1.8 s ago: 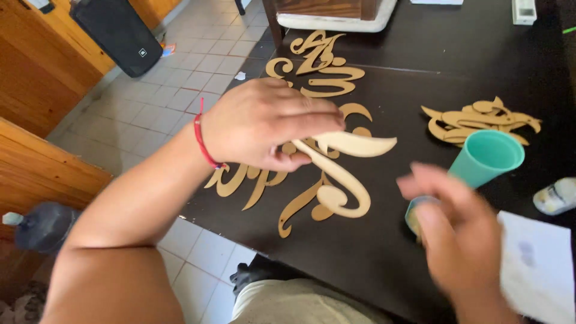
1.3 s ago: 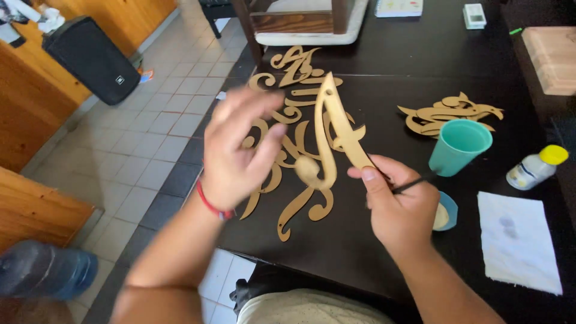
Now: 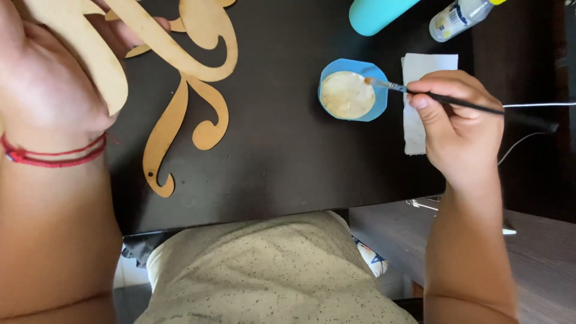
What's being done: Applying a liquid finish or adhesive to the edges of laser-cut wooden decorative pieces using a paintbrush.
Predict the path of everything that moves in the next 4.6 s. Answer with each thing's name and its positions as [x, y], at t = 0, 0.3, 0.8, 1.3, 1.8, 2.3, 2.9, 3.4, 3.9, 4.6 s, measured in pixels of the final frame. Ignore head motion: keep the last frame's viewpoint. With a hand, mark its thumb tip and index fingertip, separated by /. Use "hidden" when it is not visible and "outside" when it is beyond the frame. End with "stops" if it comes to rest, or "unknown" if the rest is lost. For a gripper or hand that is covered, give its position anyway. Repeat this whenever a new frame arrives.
wooden script letter A: [144, 40] [179, 64] [287, 125] [285, 122] [265, 107] [288, 129] [288, 130] [265, 114] [237, 95] [223, 92]
black-handled paintbrush: [455, 101] [436, 67] [432, 74] [437, 73] [458, 79] [434, 104] [435, 104] [455, 118] [390, 189] [398, 204]
left hand: outside outside/[195, 14] [280, 80]/[319, 96] [280, 79]/[316, 94] [252, 57]/[298, 90] [285, 85]/[322, 107] [285, 88]/[321, 109] [258, 61]/[300, 75] [215, 32]/[270, 47] [186, 25]/[254, 41]
right hand: [411, 90]/[413, 86] [392, 66]/[396, 63] [391, 70]/[392, 69] [412, 70]/[416, 75] [437, 71]/[440, 78] [392, 97]/[392, 103] [408, 96]/[408, 104] [461, 114]/[459, 116] [381, 196]/[383, 177] [372, 198]/[371, 184]

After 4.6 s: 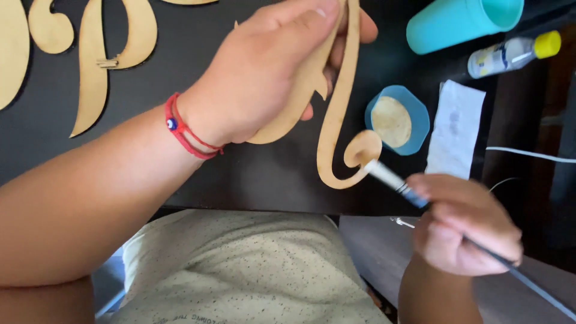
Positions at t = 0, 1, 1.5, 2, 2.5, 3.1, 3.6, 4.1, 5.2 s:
wooden script letter A: [324, 86] [314, 90] [317, 95] [314, 94] [306, 89] [324, 119] [325, 154] [326, 152] [331, 145]
black-handled paintbrush: [464, 234] [483, 223] [481, 223] [455, 240] [456, 253] [434, 244] [399, 248] [377, 251] [402, 221]
left hand: [330, 6]/[368, 40] [314, 7]/[368, 49] [319, 8]/[374, 51] [314, 9]/[368, 52] [301, 47]/[350, 49] [338, 64]/[352, 78] [343, 116]/[319, 115] [342, 105]/[316, 119] [344, 109]/[341, 98]
right hand: [431, 222]/[437, 209] [461, 219]/[467, 203] [469, 219]/[473, 198] [435, 226]/[431, 212] [445, 243]/[440, 230] [414, 253]/[419, 233] [385, 239]/[384, 237] [351, 232]/[355, 229] [385, 202]/[384, 193]

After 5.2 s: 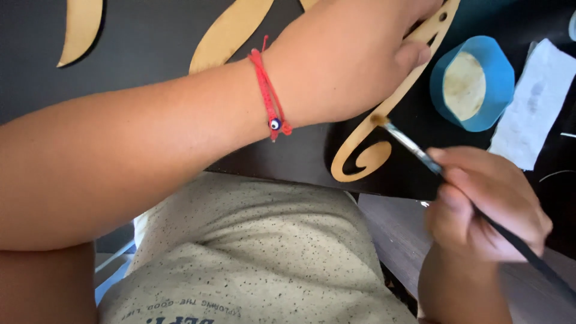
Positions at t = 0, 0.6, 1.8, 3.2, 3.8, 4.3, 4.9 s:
wooden script letter A: [389, 101] [401, 96] [391, 101] [423, 88] hidden hidden hidden
black-handled paintbrush: [472, 207] [489, 213] [452, 254] [548, 270] outside outside outside
left hand: [419, 49]/[418, 32] [428, 50]/[399, 51] [418, 54]/[399, 49] [495, 18]/[502, 28] unknown
right hand: [452, 180]/[451, 169] [455, 178]/[460, 165] [391, 206]/[391, 204] [534, 266]/[546, 256] outside outside unknown

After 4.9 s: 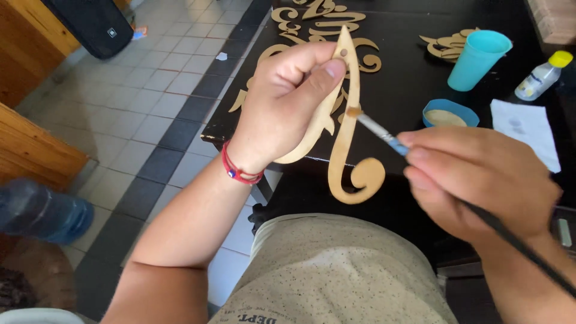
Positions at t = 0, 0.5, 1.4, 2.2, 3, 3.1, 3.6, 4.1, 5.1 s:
wooden script letter A: [333, 124] [340, 133] [352, 147] [350, 144] [349, 147] [349, 147] [349, 150] [348, 155] [352, 177]
black-handled paintbrush: [464, 202] [463, 193] [462, 236] [455, 251] [428, 258] [411, 269] [436, 241] [457, 236] [443, 210]
left hand: [339, 62]/[351, 77] [348, 78]/[349, 104] [361, 95]/[376, 103] [363, 91]/[374, 105] [362, 92]/[335, 117] [363, 94]/[350, 119] [365, 98]/[360, 122] [364, 104]/[378, 108] [363, 121]/[376, 136]
right hand: [410, 164]/[408, 157] [396, 156]/[401, 152] [402, 211]/[399, 201] [408, 232]/[406, 209] [398, 260]/[384, 242] [381, 262]/[381, 249] [401, 226]/[395, 209] [421, 233]/[411, 229] [428, 219]/[426, 211]

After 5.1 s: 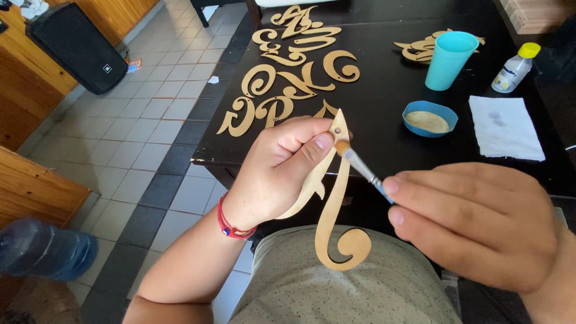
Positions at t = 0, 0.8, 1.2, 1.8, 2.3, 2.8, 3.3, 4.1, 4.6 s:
wooden script letter A: [326, 189] [331, 195] [330, 197] [327, 206] [340, 197] [297, 192] [324, 228] [307, 194] [308, 192]
black-handled paintbrush: [414, 214] [452, 261] [469, 210] [476, 194] [467, 195] [522, 83] [469, 104] [487, 102] [528, 97]
left hand: [328, 134]/[346, 146] [336, 146]/[330, 168] [333, 153]/[337, 165] [337, 158]/[312, 187] [336, 183]/[358, 151] [287, 156]/[288, 166] [316, 213]/[324, 203] [293, 199]/[295, 180] [291, 197]/[295, 183]
right hand: [401, 225]/[398, 217] [411, 269]/[404, 239] [435, 202]/[425, 183] [466, 196]/[453, 184] [462, 199]/[463, 197] [489, 87]/[483, 87] [445, 106]/[442, 109] [473, 106]/[465, 111] [522, 85]/[515, 96]

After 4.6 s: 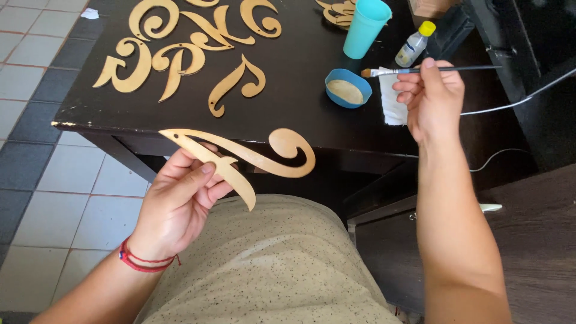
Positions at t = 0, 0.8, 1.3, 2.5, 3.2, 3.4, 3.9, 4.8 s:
wooden script letter A: [230, 162] [230, 167] [238, 171] [233, 166] [246, 157] [237, 155] [234, 155] [240, 167]
black-handled paintbrush: [430, 69] [398, 73] [423, 69] [428, 82] [380, 160] [344, 190] [323, 207] [358, 164]
left hand: [209, 169]/[214, 152] [208, 171]/[216, 159] [213, 174]/[220, 159] [208, 165]/[215, 151] [243, 173]/[244, 154] [230, 173]/[223, 143] [225, 173]/[219, 153] [231, 185]/[233, 168]
right hand: [427, 58]/[421, 68] [384, 76]/[379, 79] [422, 58]/[416, 70] [419, 83]/[428, 75] [401, 178]/[422, 167] [326, 199]/[337, 184] [277, 185]/[299, 186] [339, 167]/[360, 159]

